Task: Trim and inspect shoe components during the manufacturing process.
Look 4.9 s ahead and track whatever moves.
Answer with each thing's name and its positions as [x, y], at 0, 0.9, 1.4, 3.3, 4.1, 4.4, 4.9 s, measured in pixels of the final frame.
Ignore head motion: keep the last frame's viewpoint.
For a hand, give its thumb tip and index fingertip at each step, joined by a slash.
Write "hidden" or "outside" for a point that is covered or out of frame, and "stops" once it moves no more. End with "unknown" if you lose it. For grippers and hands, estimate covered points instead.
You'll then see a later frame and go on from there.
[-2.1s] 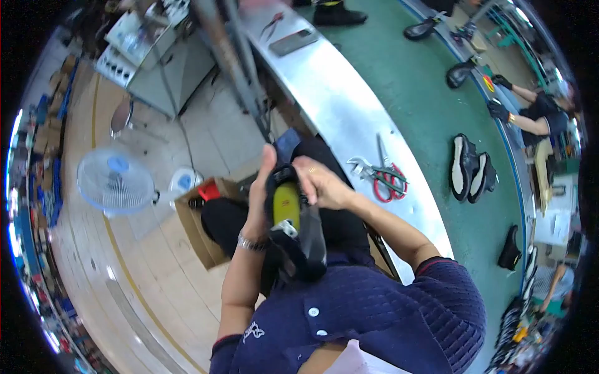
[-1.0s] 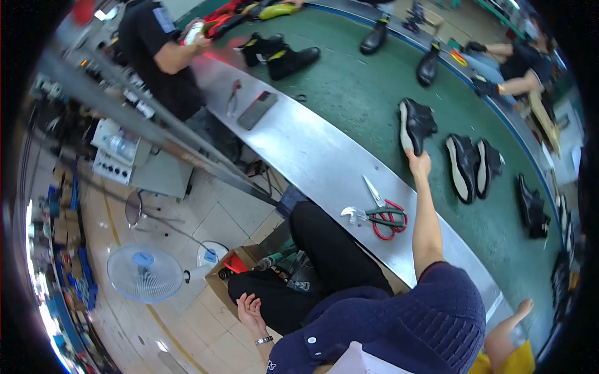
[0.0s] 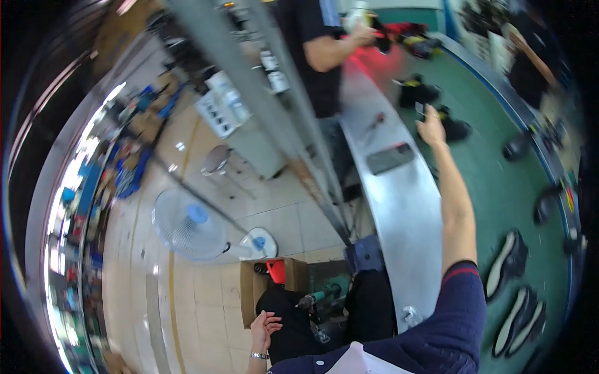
black ankle boot with white tie: [451, 128] [472, 202] [338, 348] [310, 339] [312, 337] stops
green-handled lasting pliers: [410, 317] [410, 317] [410, 317] [317, 324] [315, 320] [301, 300] [285, 298]
left hand: [258, 312]/[270, 313] [270, 329]/[282, 327] [333, 367]/[332, 314] [293, 299]/[298, 284] stops
right hand: [419, 121]/[428, 104] [489, 162]/[493, 175] [342, 315]/[345, 321] [309, 325]/[319, 302] [323, 328]/[314, 302] [314, 315]/[302, 287] [308, 311]/[289, 285]

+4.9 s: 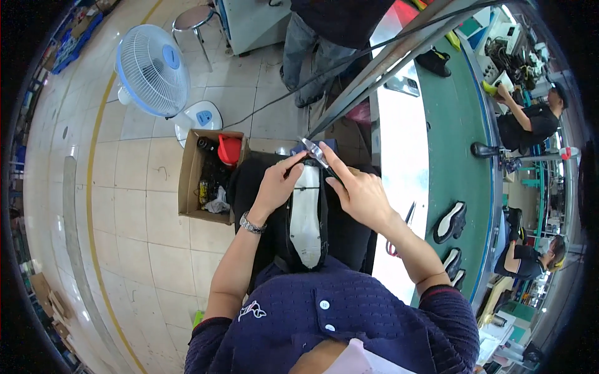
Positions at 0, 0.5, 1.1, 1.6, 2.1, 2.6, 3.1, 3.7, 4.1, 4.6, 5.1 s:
black ankle boot with white tie: [306, 215] [302, 213] [299, 213] [300, 215] [298, 216] [305, 218] [303, 215] [303, 214] [344, 207] [340, 168] [346, 166]
green-handled lasting pliers: [321, 159] [395, 173] [400, 198] [400, 198] [400, 198] [400, 198] [400, 198] [402, 186] [397, 189] [397, 222] [388, 198]
red-handled scissors: [399, 236] [399, 236] [402, 238] [373, 236] [335, 241] [395, 247] [400, 246] [405, 248] stops
left hand: [300, 168]/[301, 155] [285, 207]/[277, 179] [295, 234]/[274, 242] [293, 233]/[275, 241] [292, 240]/[279, 231] [297, 191]/[293, 185] [192, 167]/[187, 157] [283, 235]/[280, 237] [338, 210]/[340, 197] [348, 149]/[343, 149] [356, 145]/[346, 141]
right hand: [334, 182]/[328, 144] [387, 184]/[402, 165] [391, 250]/[401, 250] [375, 259]/[356, 249] [331, 242]/[324, 266] [388, 242]/[393, 245] [399, 250]/[408, 245] [392, 189]/[409, 182] [393, 194]/[407, 188] [398, 220]/[401, 212] [388, 208]/[391, 187]

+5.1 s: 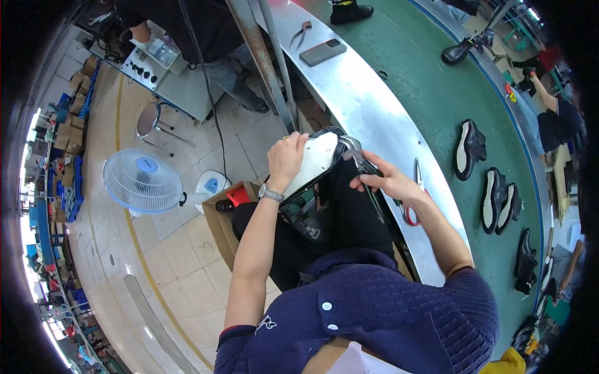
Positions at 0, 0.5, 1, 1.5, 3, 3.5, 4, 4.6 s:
black ankle boot with white tie: [312, 162] [312, 172] [316, 176] [308, 175] [304, 169] [309, 165] [309, 169] [306, 169]
green-handled lasting pliers: [362, 165] [343, 169] [339, 172] [334, 156] [316, 147] [326, 149] [330, 181] [333, 173]
left hand: [306, 139]/[298, 141] [325, 188]/[302, 149] [324, 192]/[308, 161] [324, 187]/[311, 160] [324, 179]/[309, 159] [327, 177]/[307, 155] [308, 182]/[289, 152] [304, 188]/[296, 165]
right hand: [363, 175]/[361, 152] [338, 182]/[331, 161] [349, 189]/[340, 164] [337, 161]/[327, 136] [330, 164]/[316, 139] [334, 158]/[324, 132] [326, 191]/[318, 175] [338, 182]/[322, 160]

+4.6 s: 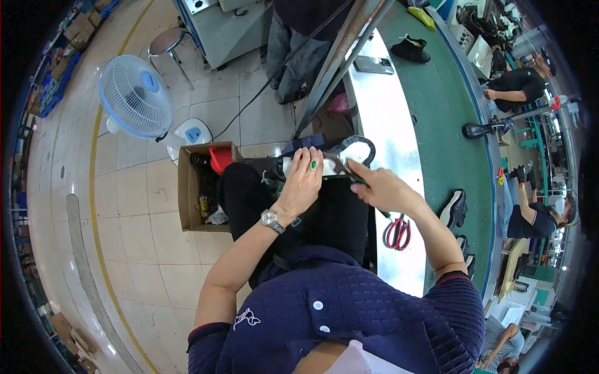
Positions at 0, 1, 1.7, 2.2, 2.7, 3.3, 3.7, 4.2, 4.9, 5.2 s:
black ankle boot with white tie: [326, 161] [320, 160] [322, 153] [312, 164] [287, 204] [296, 202] [299, 204] [295, 209] stops
green-handled lasting pliers: [354, 176] [327, 146] [311, 146] [328, 138] [315, 213] [300, 223] [307, 225] [277, 171] [288, 176] [286, 182]
left hand: [315, 177]/[318, 152] [307, 179]/[302, 140] [300, 181]/[295, 158] [300, 189]/[295, 155] [265, 213]/[264, 209] [285, 226]/[275, 213] [285, 196]/[288, 182] [290, 194]/[287, 175] [285, 195]/[284, 176] [289, 200]/[285, 178]
right hand: [356, 185]/[349, 159] [336, 168]/[333, 131] [314, 168]/[320, 133] [339, 156]/[333, 130] [327, 228]/[310, 200] [321, 236]/[298, 210] [322, 238]/[303, 213] [303, 180]/[275, 160] [310, 188]/[287, 165] [307, 195]/[284, 172]

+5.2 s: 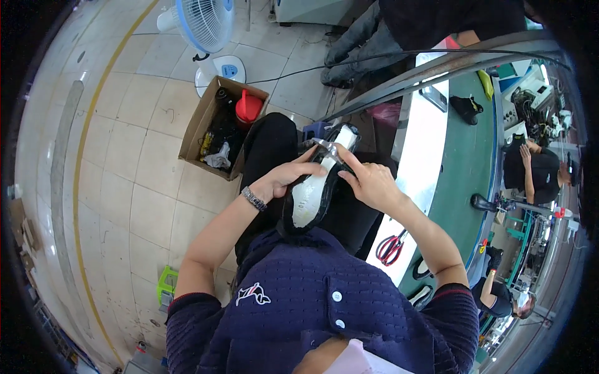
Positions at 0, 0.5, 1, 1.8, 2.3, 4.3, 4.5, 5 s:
black ankle boot with white tie: [316, 182] [317, 182] [325, 177] [326, 173] [322, 176] [320, 177] [315, 178] [313, 182]
green-handled lasting pliers: [331, 152] [329, 158] [314, 204] [311, 184] [317, 173] [315, 229] [317, 219] [336, 165]
left hand: [325, 171]/[320, 150] [321, 186]/[317, 154] [299, 171]/[315, 171] [315, 200]/[315, 176] [313, 199]/[309, 167] [310, 228]/[312, 212] [295, 227]/[299, 218] [310, 228]/[311, 196]
right hand: [344, 174]/[336, 143] [339, 182]/[333, 145] [345, 219]/[316, 194] [345, 201]/[314, 175] [333, 193]/[323, 157] [326, 236]/[300, 226] [329, 229]/[297, 217] [339, 198]/[330, 160]

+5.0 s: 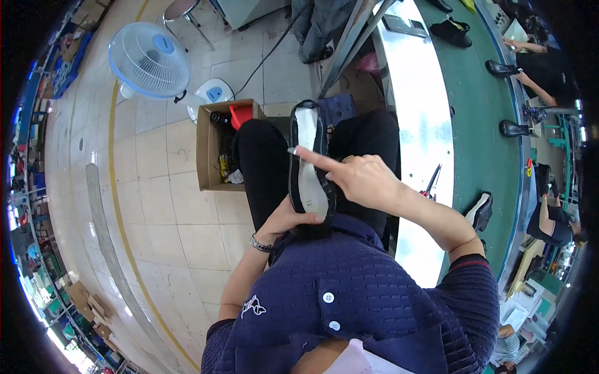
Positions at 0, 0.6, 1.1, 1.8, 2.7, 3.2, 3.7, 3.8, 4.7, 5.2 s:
black ankle boot with white tie: [309, 168] [317, 147] [327, 188] [324, 194] [356, 186] [349, 171] [468, 136] [482, 141] stops
green-handled lasting pliers: [298, 152] [380, 181] [361, 214] [358, 211] [421, 174] stops
left hand: [319, 215]/[314, 183] [326, 196]/[300, 132] [309, 219]/[308, 154] [336, 170]/[327, 161] [334, 124]/[357, 150] [340, 101]/[375, 134] [256, 122]/[258, 114] [241, 130]/[236, 122] [239, 131]/[229, 129] [248, 130]/[235, 128]
right hand: [333, 178]/[303, 145] [382, 174]/[368, 173] [350, 204]/[348, 219] [341, 215]/[366, 232] [418, 186]/[428, 172] [339, 183]/[346, 150] [446, 162]/[451, 158] [466, 153]/[467, 163] [455, 83]/[467, 80] [442, 40]/[451, 38]

